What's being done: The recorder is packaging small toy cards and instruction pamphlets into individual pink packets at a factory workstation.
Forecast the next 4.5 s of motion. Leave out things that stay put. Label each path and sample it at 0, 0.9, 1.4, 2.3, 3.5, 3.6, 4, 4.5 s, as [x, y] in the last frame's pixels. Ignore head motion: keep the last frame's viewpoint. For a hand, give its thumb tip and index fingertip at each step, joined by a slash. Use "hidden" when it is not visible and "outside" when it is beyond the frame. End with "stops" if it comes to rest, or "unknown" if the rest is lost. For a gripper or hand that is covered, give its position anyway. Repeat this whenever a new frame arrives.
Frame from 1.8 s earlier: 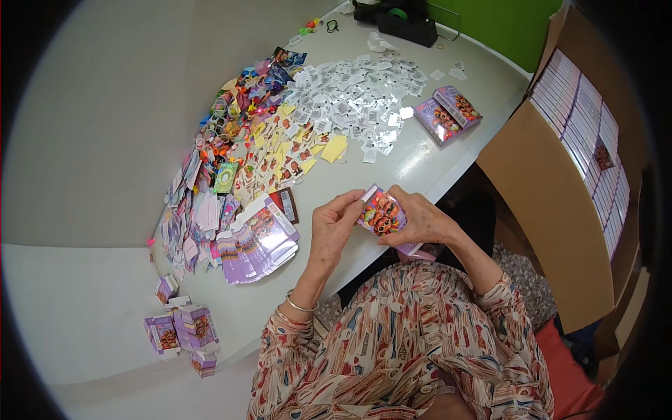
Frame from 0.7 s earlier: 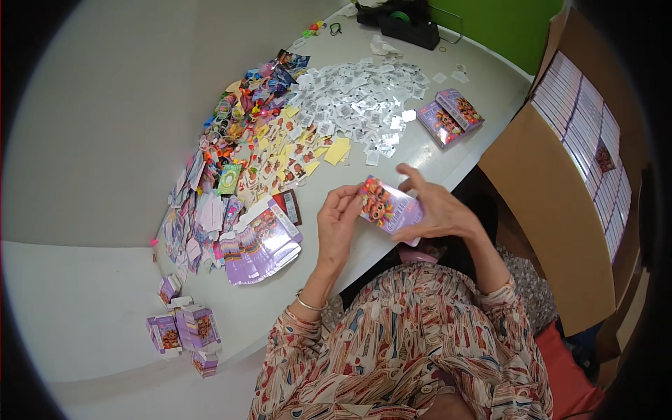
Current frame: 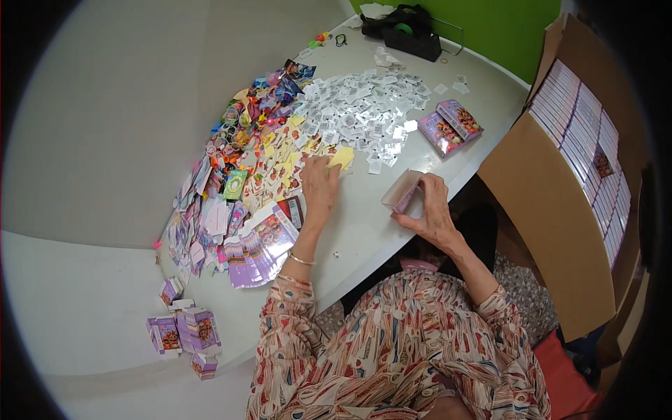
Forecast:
purple cartoon-printed box: [405, 195] [394, 193] [399, 193] [433, 174] [375, 197] [374, 198] hidden hidden
yellow-backed sticker: [336, 159] [327, 157] [389, 186] hidden hidden hidden hidden hidden
left hand: [336, 168]/[328, 161] [317, 159]/[317, 159] [373, 194]/[375, 183] [368, 164]/[360, 163] [240, 158]/[240, 157] [236, 156]/[236, 155] [247, 154]/[247, 152] [253, 170]/[249, 167]
right hand: [400, 217]/[415, 175] [396, 217]/[411, 174] [397, 217]/[413, 176] [426, 200]/[450, 164] [373, 220]/[385, 179] [374, 221]/[386, 181] unknown

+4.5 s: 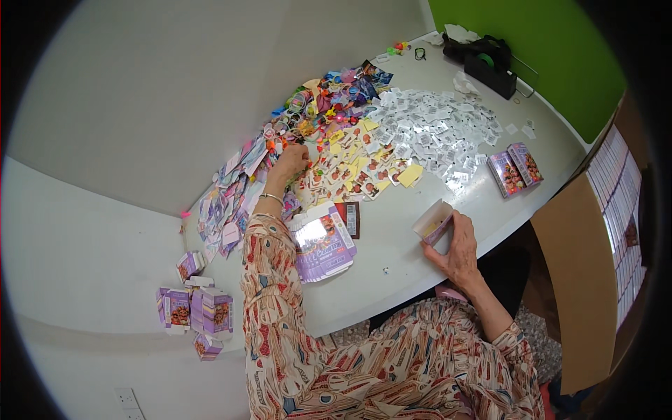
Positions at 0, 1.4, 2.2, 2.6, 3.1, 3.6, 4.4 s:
green card packet: [293, 175] [293, 175] [292, 172] [323, 172] [378, 198] [443, 233] [445, 229]
left hand: [307, 162]/[304, 158] [418, 239]/[418, 226] [289, 182]/[278, 176] [297, 174]/[297, 164] [432, 248]/[453, 230] [416, 245]/[432, 230] [420, 243]/[430, 229]

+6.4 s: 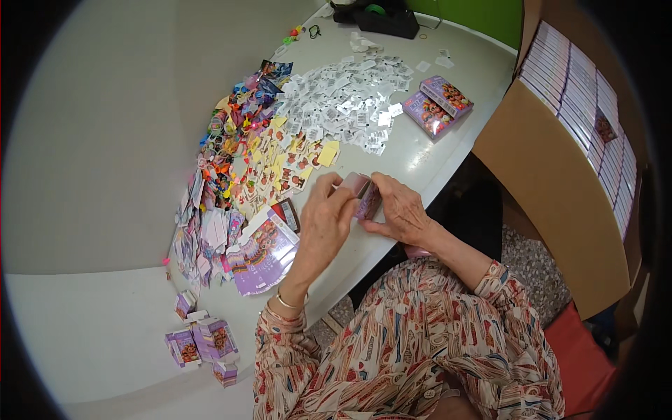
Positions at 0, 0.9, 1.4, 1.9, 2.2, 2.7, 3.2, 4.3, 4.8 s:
purple cartoon-printed box: [364, 197] [366, 196] [373, 208] [380, 204] [387, 179] [443, 89] [414, 102] [430, 104] [430, 104]
left hand: [355, 205]/[351, 195] [367, 216]/[362, 191] [354, 201]/[353, 189] [367, 215]/[365, 193] [370, 211]/[356, 182] [357, 232]/[352, 215] [363, 233]/[359, 215] [249, 222]/[237, 221] [217, 212]/[213, 207]
right hand: [366, 220]/[376, 174] [369, 222]/[368, 171] [373, 225]/[374, 177] [373, 221]/[381, 169] [380, 199]/[398, 146] [437, 104]/[456, 74] [412, 118]/[423, 75] [377, 222]/[380, 191] [376, 223]/[379, 194]

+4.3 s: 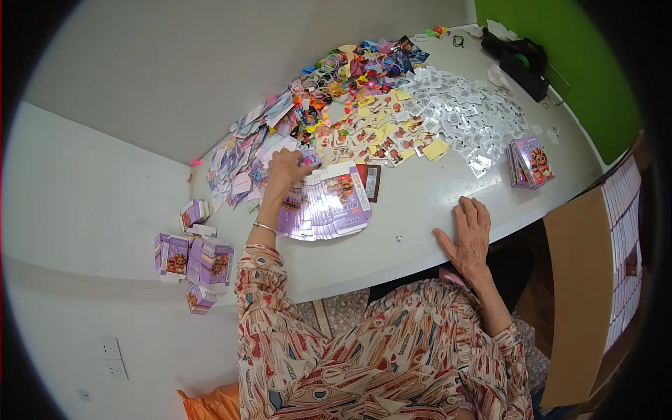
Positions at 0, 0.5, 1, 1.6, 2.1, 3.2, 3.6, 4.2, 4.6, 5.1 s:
purple cartoon-printed box: [344, 191] [344, 191] [347, 190] [423, 193] [439, 213] [445, 237] [443, 237] [448, 237] [456, 218] [452, 200]
left hand: [310, 168]/[298, 161] [292, 142]/[291, 135] [352, 206]/[341, 178] [428, 177]/[417, 179] [422, 204]/[422, 185] [434, 220]/[437, 201] [429, 213]/[435, 206] [428, 222]/[430, 200] [434, 211]/[442, 203] [335, 164]/[315, 154]
right hand: [440, 232]/[458, 207] [439, 231]/[456, 208] [439, 231]/[456, 208] [406, 219]/[445, 178] [430, 231]/[437, 204] [438, 254]/[439, 224] [437, 256]/[441, 230] [439, 251]/[446, 224] [437, 240]/[469, 180] [444, 225]/[468, 187]

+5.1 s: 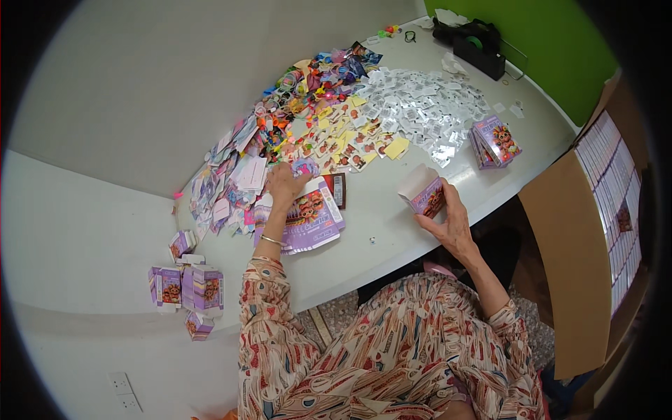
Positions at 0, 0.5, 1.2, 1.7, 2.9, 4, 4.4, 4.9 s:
purple cartoon-printed box: [424, 193] [416, 190] [434, 194] [450, 190] [467, 193] [436, 202] [472, 207] [475, 206]
pink and blue card packet: [304, 168] [341, 147] hidden hidden hidden hidden hidden hidden
left hand: [308, 177]/[289, 170] [312, 140]/[314, 136] [405, 157]/[401, 151] [398, 151]/[392, 148] [387, 130]/[382, 119] [424, 191]/[424, 187] [431, 164]/[426, 158] [409, 150]/[407, 149]
right hand: [418, 219]/[437, 178] [415, 215]/[432, 173] [435, 221]/[454, 180] [450, 215]/[471, 183] [461, 217]/[487, 184] [436, 224]/[453, 185] [464, 228]/[490, 194] [468, 228]/[495, 195]

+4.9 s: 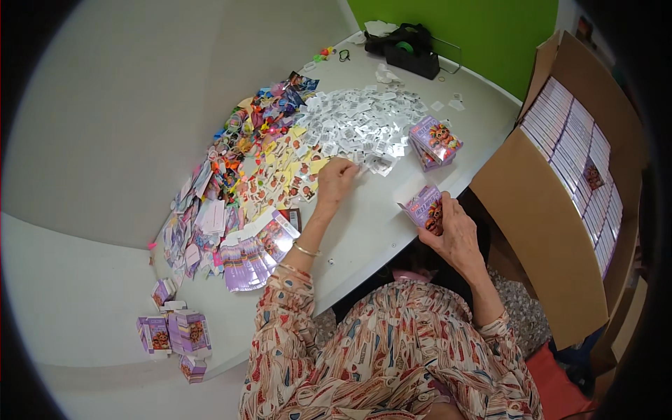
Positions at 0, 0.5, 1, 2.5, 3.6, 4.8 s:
purple cartoon-printed box: [426, 209] [386, 203] [387, 203] [397, 209] [365, 212] [375, 210]
small silver sachet: [359, 168] [337, 182] [347, 179] hidden hidden hidden
left hand: [354, 168]/[352, 168] [331, 181]/[336, 184] [342, 177]/[344, 186] [381, 203]/[383, 200] [229, 171]/[222, 174] [290, 199]/[290, 200]
right hand: [423, 231]/[445, 193] [392, 229]/[406, 189] [393, 231]/[405, 191] [400, 231]/[411, 188] [363, 236]/[378, 192] [372, 231]/[387, 191]

